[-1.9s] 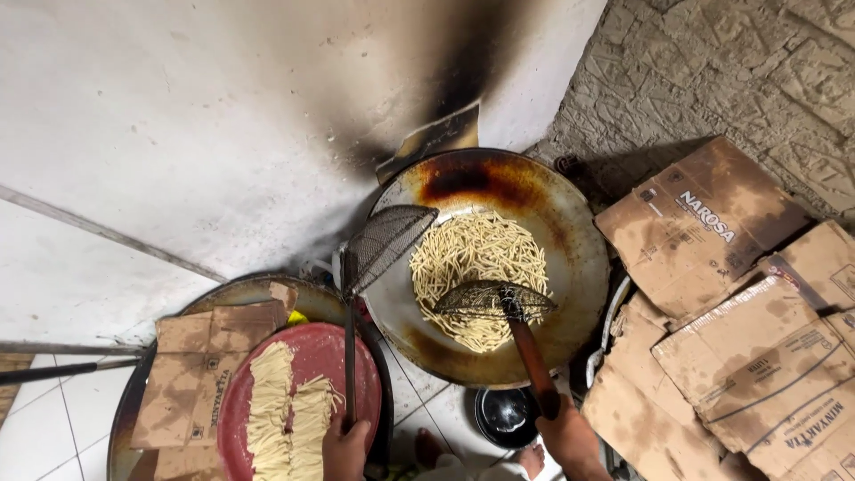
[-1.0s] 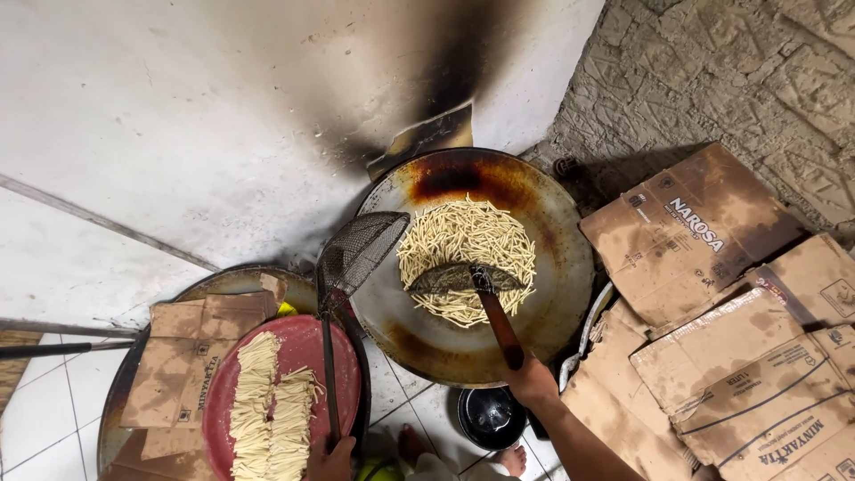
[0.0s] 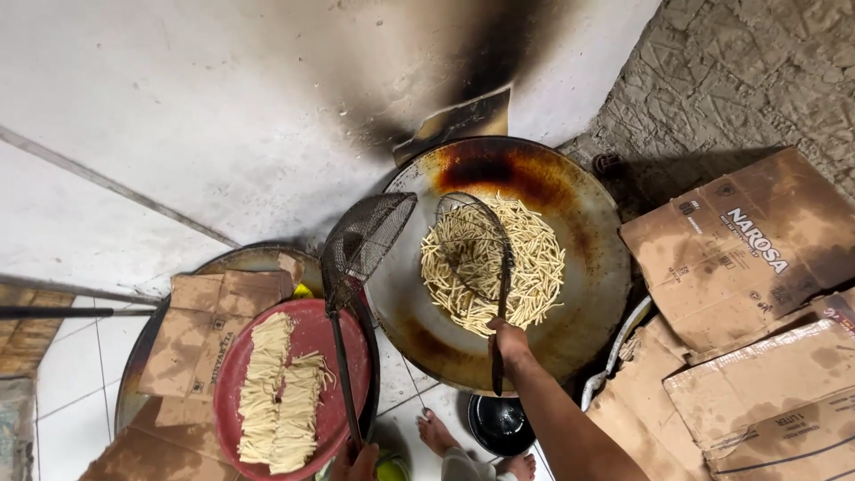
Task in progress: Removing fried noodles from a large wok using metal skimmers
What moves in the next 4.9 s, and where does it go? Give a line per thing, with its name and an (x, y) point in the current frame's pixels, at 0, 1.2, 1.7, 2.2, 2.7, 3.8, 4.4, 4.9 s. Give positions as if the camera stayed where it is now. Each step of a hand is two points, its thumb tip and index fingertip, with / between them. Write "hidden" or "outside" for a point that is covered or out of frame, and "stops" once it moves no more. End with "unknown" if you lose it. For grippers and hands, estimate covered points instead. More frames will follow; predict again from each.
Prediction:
wire skimmer with black handle: (358, 249) (384, 238) (386, 248) (386, 239) (390, 243) (389, 244) (387, 166) (421, 251)
wire skimmer with brown wooden handle: (484, 257) (514, 256) (528, 283) (520, 243) (511, 263) (529, 243) (573, 247) (550, 324)
left hand: (372, 444)/(371, 453) (361, 397)/(361, 402) (362, 404)/(363, 407) (361, 401)/(362, 404) (367, 402)/(368, 405) (367, 404)/(370, 405) (358, 396)/(353, 400) (380, 431)/(379, 430)
right hand: (490, 326)/(491, 336) (528, 375)/(543, 359) (547, 414)/(561, 393) (537, 373)/(551, 353) (523, 371)/(537, 363) (537, 357)/(546, 345) (602, 472)/(628, 443) (597, 480)/(606, 470)

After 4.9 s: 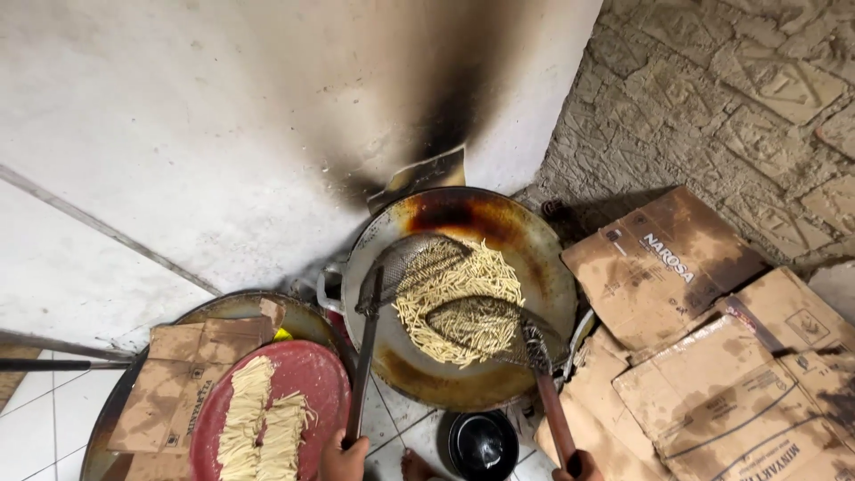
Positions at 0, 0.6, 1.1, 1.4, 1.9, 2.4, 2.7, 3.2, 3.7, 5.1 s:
wire skimmer with black handle: (393, 275) (398, 292) (379, 314) (363, 321) (363, 318) (358, 316) (363, 318) (372, 316) (379, 317) (370, 314)
wire skimmer with brown wooden handle: (508, 334) (519, 332) (510, 341) (504, 345) (506, 350) (503, 351) (504, 349) (507, 349) (510, 349) (503, 350)
left hand: (364, 436)/(363, 437) (382, 452)/(380, 460) (368, 476)/outside outside/(348, 480) (331, 473)/outside (332, 467)/(335, 471) (339, 463)/(344, 467) (349, 451)/(349, 458) stops
right hand: (559, 466)/(567, 457) (571, 467)/(574, 453) (568, 473)/(564, 460) outside/(548, 467) outside/(537, 477) (541, 472)/outside stops

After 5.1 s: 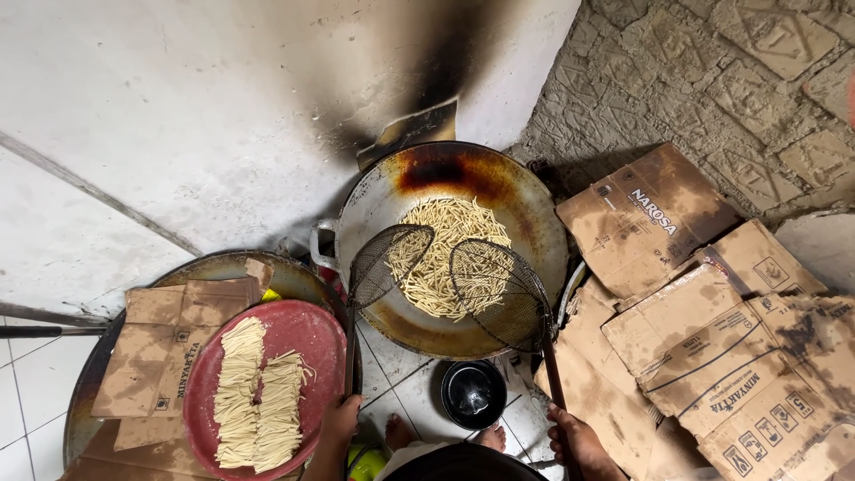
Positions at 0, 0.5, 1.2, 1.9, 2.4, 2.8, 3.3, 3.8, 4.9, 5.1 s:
wire skimmer with black handle: (375, 267) (368, 264) (369, 266) (371, 249) (368, 229) (348, 239) (353, 245) (371, 250) (364, 213) (369, 216)
wire skimmer with brown wooden handle: (510, 299) (508, 297) (509, 300) (488, 298) (459, 287) (475, 252) (479, 231) (498, 258) (501, 201) (519, 190)
left hand: (358, 397)/(360, 402) (355, 396)/(357, 404) (355, 395)/(356, 406) (358, 388)/(359, 387) (345, 398)/(344, 402) (339, 410)/(335, 422) (373, 420)/(370, 424) (391, 407)/(387, 414) (356, 346)/(353, 352) (359, 348)/(354, 355)
right hand: (552, 403)/(546, 417) (549, 404)/(546, 417) (548, 405)/(544, 417) (535, 414)/(540, 401) (491, 371)/(493, 367) (492, 334)/(502, 329) (503, 317)/(512, 307) (539, 354)/(549, 340) (529, 290)/(538, 281) (538, 268)/(540, 270)

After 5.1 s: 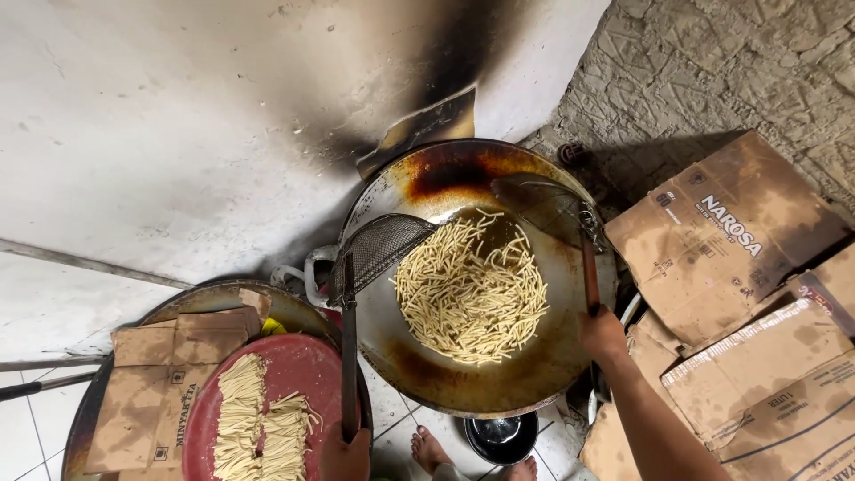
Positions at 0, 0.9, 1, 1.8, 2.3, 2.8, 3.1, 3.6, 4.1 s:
wire skimmer with black handle: (370, 258) (363, 252) (359, 245) (326, 249) (331, 251) (361, 256) (380, 260) (373, 247) (366, 218)
wire skimmer with brown wooden handle: (558, 214) (449, 280) (454, 271) (448, 284) (503, 265) (557, 267) (500, 290) (483, 280) (444, 285)
batch of fried noodles: (470, 290) (420, 273) (422, 272) (439, 299) (442, 287) (459, 278) (449, 277) (445, 277) (441, 294)
left hand: (363, 432)/(357, 441) (365, 416)/(361, 428) (363, 416)/(361, 425) (359, 427)/(361, 429) (359, 426)/(360, 427) (372, 427)/(374, 431) (390, 406)/(388, 412) (393, 352)/(400, 363) (375, 361)/(378, 367)
right hand: (584, 319)/(586, 317) (445, 368)/(447, 371) (448, 375)/(454, 375) (474, 450)/(481, 426) (530, 403)/(537, 387) (560, 378)/(566, 375) (505, 380)/(508, 381) (475, 422)/(483, 411) (478, 473)/(491, 430)

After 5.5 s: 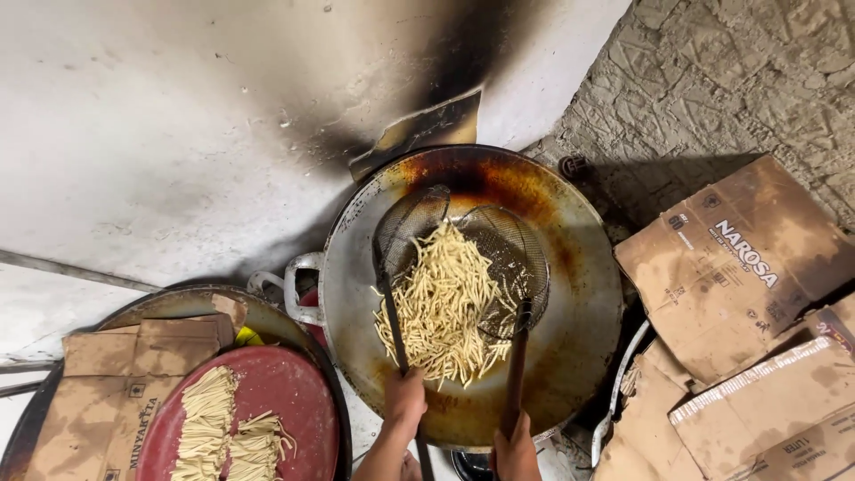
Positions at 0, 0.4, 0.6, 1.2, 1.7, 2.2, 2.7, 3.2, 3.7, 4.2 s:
wire skimmer with black handle: (401, 240) (374, 262) (368, 269) (377, 295) (365, 267) (329, 254) (325, 254) (322, 263) (328, 263) (343, 245)
wire skimmer with brown wooden handle: (508, 278) (476, 304) (483, 291) (558, 281) (486, 302) (440, 291) (448, 286) (425, 327) (484, 275) (466, 283)
batch of fried noodles: (442, 305) (439, 321) (446, 313) (456, 309) (423, 298) (412, 309) (430, 319) (439, 297) (463, 286) (460, 305)
left hand: (416, 369)/(423, 373) (365, 450)/(365, 460) (356, 466)/(354, 476) (406, 453)/(405, 460) (388, 413)/(390, 420) (338, 414)/(338, 429) (324, 429)/(324, 439) (314, 457)/(316, 470) (315, 456)/(315, 472) (341, 430)/(337, 441)
right hand: (500, 431)/(509, 418) outside/(427, 477) (399, 461)/(401, 464) (560, 413)/(566, 402) (465, 434)/(479, 423) outside/(479, 445) outside/(498, 440) outside/(490, 463) (512, 435)/(520, 391) (497, 438)/(504, 384)

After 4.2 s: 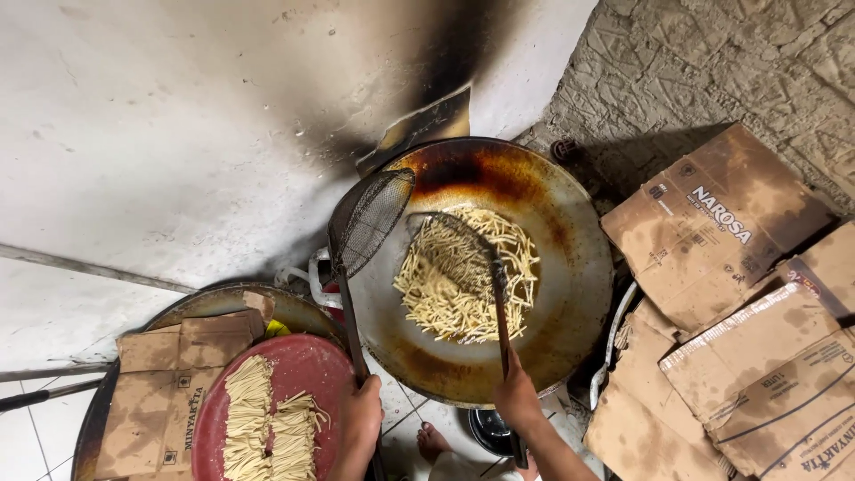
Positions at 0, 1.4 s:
wire skimmer with brown wooden handle: (470, 257) (499, 217)
left hand: (374, 383)/(372, 391) (380, 406)/(381, 414)
right hand: (506, 383)/(510, 341) (543, 323)/(541, 287)

